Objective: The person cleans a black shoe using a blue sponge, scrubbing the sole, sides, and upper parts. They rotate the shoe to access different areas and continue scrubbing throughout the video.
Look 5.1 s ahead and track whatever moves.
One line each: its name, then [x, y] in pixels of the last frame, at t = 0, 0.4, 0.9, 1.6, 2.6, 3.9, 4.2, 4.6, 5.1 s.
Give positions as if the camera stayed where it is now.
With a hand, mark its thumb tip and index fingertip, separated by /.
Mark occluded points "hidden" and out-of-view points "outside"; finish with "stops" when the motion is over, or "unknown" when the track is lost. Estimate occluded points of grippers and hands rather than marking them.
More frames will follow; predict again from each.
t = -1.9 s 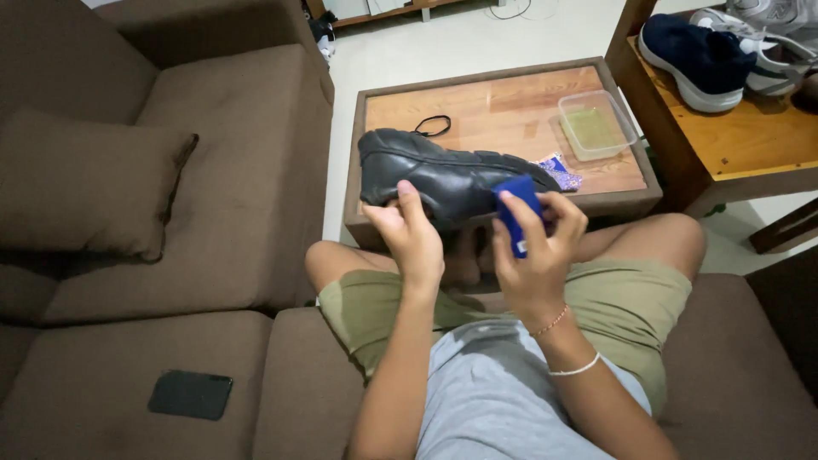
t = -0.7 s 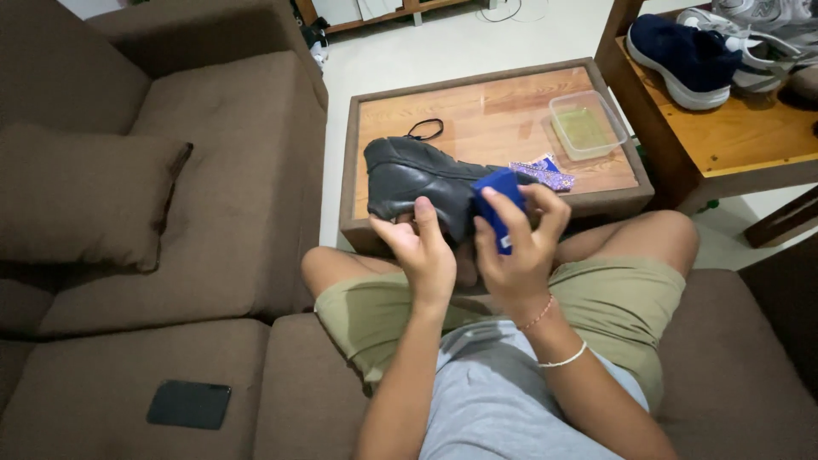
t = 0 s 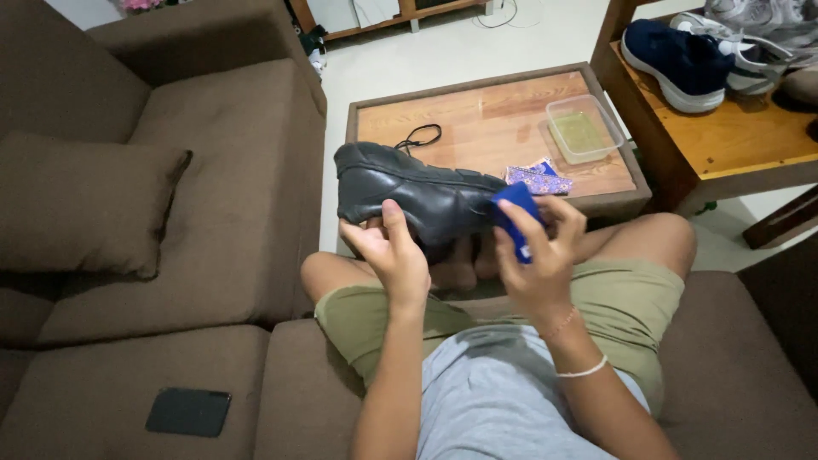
black leather shoe: [428, 197] [426, 198] [430, 198] [437, 184] [498, 196] [478, 191] [476, 200] [509, 197] [502, 188]
blue shoe sponge brush: [518, 218] [511, 218] [500, 232] [489, 215] [602, 212] [530, 206] [510, 243] [552, 222] [544, 204]
left hand: [384, 203]/[342, 196] [390, 201]/[343, 194] [407, 205]/[378, 192] [446, 213]/[420, 200] [492, 250]/[422, 196] [455, 244]/[431, 204] [462, 243]/[451, 227] [501, 258]/[500, 214] [498, 229]/[471, 244]
right hand: [499, 227]/[503, 202] [493, 225]/[495, 202] [483, 242]/[482, 217] [476, 227]/[471, 200] [631, 218]/[646, 188] [517, 221]/[514, 203] [495, 256]/[496, 239] [553, 226]/[577, 208] [535, 220]/[555, 195]

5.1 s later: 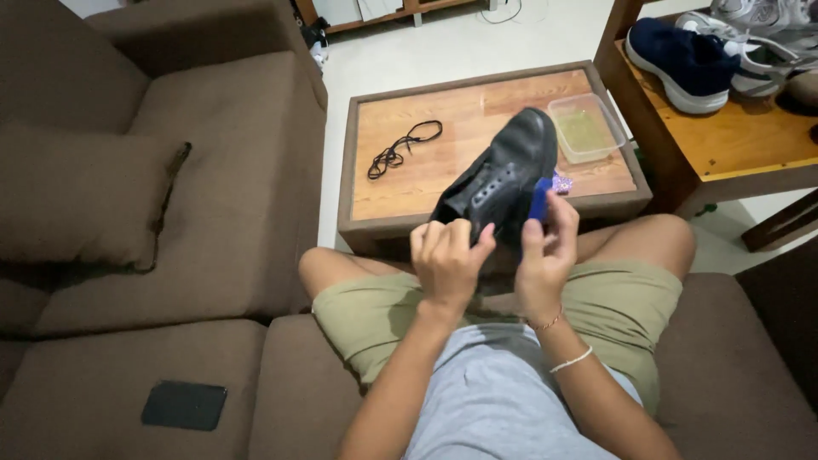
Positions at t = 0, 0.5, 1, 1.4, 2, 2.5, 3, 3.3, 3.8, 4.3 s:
black leather shoe: [498, 185] [470, 197] [468, 205] [466, 201] [463, 223] [469, 205] [470, 194] [463, 207] stops
blue shoe sponge brush: [541, 202] [512, 215] [504, 235] [485, 231] [539, 192] [512, 230] [472, 265] [525, 193] [493, 233] [494, 238]
left hand: [493, 226]/[467, 241] [448, 247]/[434, 253] [448, 254]/[433, 261] [452, 259]/[436, 265] [445, 264]/[424, 267] [444, 249]/[432, 259] [423, 235]/[421, 250] [414, 242]/[423, 262] [430, 247]/[431, 262] [428, 248]/[424, 261]
right hand: [531, 218]/[551, 193] [498, 229]/[497, 210] [494, 249]/[486, 232] [475, 246]/[461, 232] [522, 202]/[521, 177] [497, 243]/[503, 220] [463, 283]/[457, 276] [509, 203]/[516, 179] [485, 248]/[480, 230] [483, 253]/[473, 238]

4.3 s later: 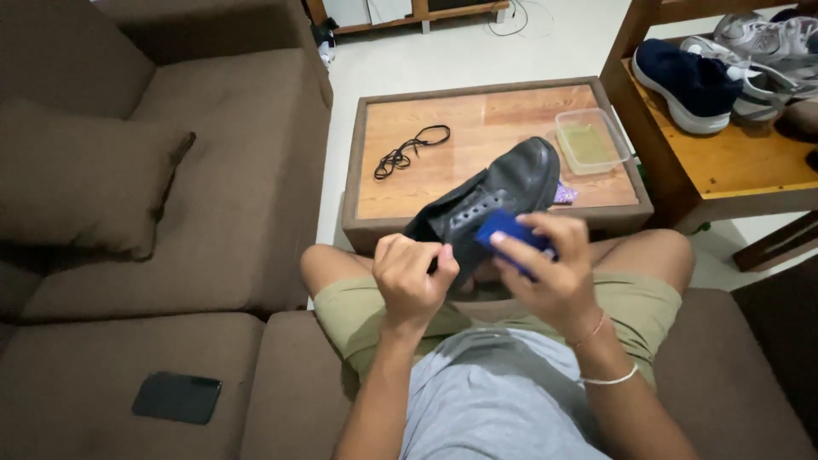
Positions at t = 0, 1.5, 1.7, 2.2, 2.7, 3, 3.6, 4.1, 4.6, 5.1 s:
black leather shoe: [486, 204] [481, 230] [480, 233] [471, 232] [483, 211] [508, 216] [534, 206] [539, 199] [516, 195] [516, 207]
blue shoe sponge brush: [513, 240] [540, 204] [543, 189] [513, 223] [510, 240] [570, 201] [577, 239] [574, 244] [519, 237] [509, 247]
left hand: [448, 246]/[441, 259] [473, 268]/[446, 276] [477, 270]/[447, 276] [478, 268]/[448, 276] [477, 246]/[451, 255] [496, 279]/[471, 242] [504, 269]/[432, 211] [532, 279]/[498, 234] [505, 272]/[485, 237] [502, 280]/[485, 245]
right hand: [499, 255]/[493, 239] [525, 218]/[515, 197] [530, 203]/[523, 182] [505, 239]/[496, 210] [500, 253]/[502, 230] [561, 217]/[585, 192] [600, 205]/[580, 194] [605, 210]/[605, 182] [506, 260]/[503, 235] [504, 269]/[491, 250]

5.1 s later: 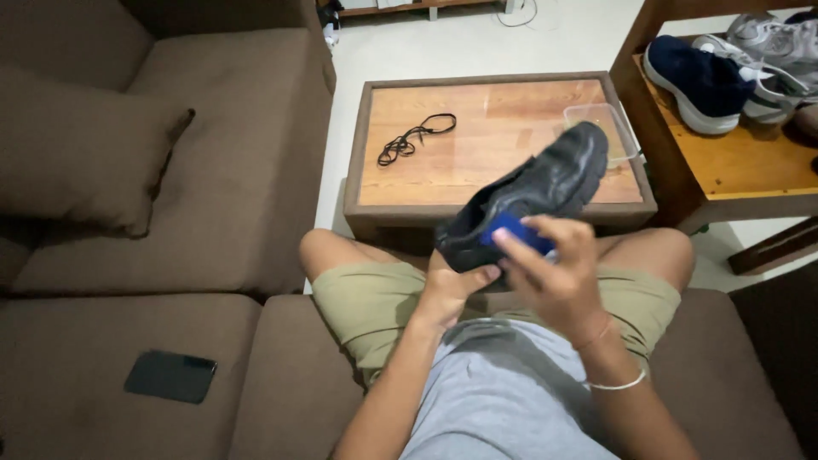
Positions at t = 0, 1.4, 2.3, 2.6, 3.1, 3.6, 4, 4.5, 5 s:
black leather shoe: [524, 195] [515, 209] [504, 216] [507, 219] [513, 214] [517, 215] [515, 214] [502, 216] [506, 209]
blue shoe sponge brush: [516, 235] [589, 193] [573, 194] [606, 155] [570, 179] [609, 142] [609, 142] [575, 209] [491, 263]
left hand: [506, 269]/[490, 234] [506, 271]/[467, 228] [487, 285]/[450, 219] [482, 287]/[447, 227] [490, 287]/[457, 231] [489, 288]/[457, 234] [487, 290]/[455, 233] [484, 288]/[446, 229] [488, 278]/[467, 237]
right hand: [509, 258]/[499, 238] [572, 202]/[576, 178] [563, 207]/[561, 185] [588, 162]/[588, 138] [558, 195]/[544, 179] [589, 152]/[588, 129] [594, 154]/[596, 126] [553, 219]/[567, 194] [479, 276]/[469, 267]

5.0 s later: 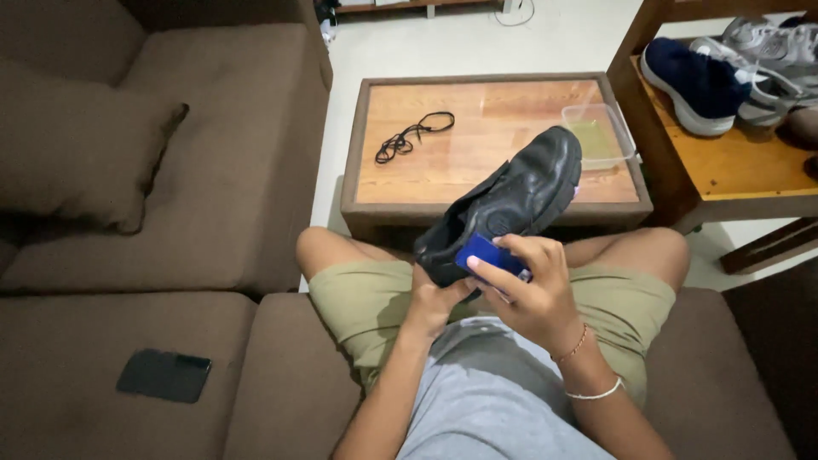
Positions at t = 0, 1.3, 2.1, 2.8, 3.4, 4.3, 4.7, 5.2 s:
black leather shoe: [506, 207] [490, 244] [533, 245] [517, 247] [509, 232] [491, 226] [488, 233] [489, 247]
blue shoe sponge brush: [492, 261] [554, 257] [517, 293] [619, 232] [527, 279] [527, 260] [530, 250] [599, 216]
left hand: [488, 276]/[468, 235] [472, 305]/[437, 258] [495, 314]/[475, 270] [480, 301]/[460, 255] [474, 300]/[446, 251] [461, 289]/[433, 244] [461, 294]/[423, 236] [461, 306]/[418, 244]
right hand: [480, 274]/[470, 265] [542, 273]/[553, 246] [509, 311]/[500, 288] [596, 242]/[607, 209] [522, 298]/[518, 279] [519, 283]/[512, 263] [523, 274]/[517, 252] [582, 228]/[588, 197]

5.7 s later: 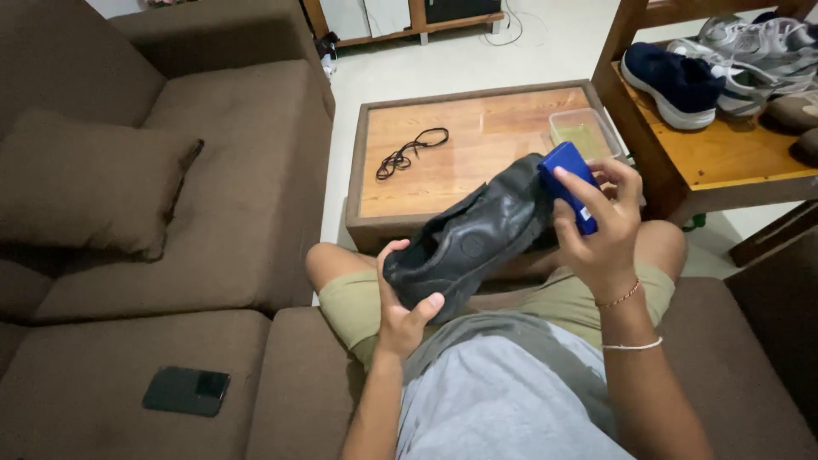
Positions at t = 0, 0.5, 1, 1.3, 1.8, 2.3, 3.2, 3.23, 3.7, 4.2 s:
black leather shoe: [470, 240] [482, 246] [474, 243] [471, 241] [483, 236] [494, 216] [472, 231] [472, 232] [463, 225] [463, 221]
blue shoe sponge brush: [571, 184] [571, 207] [529, 232] [539, 206] [532, 213] [488, 256] [513, 236] [518, 226] [517, 221] [499, 237]
left hand: [445, 295]/[405, 244] [451, 305]/[415, 248] [459, 311]/[418, 257] [460, 310]/[416, 264] [482, 316]/[457, 288] [478, 296]/[474, 287] [472, 305]/[424, 268] [469, 305]/[421, 267] [435, 276]/[405, 244] [435, 268]/[409, 244]
right hand: [560, 196]/[559, 169] [562, 221]/[557, 195] [522, 249]/[512, 226] [533, 222]/[524, 197] [525, 230]/[518, 202] [485, 279]/[467, 262] [506, 255]/[499, 233] [512, 245]/[507, 221] [508, 238]/[503, 210] [490, 256]/[486, 231]

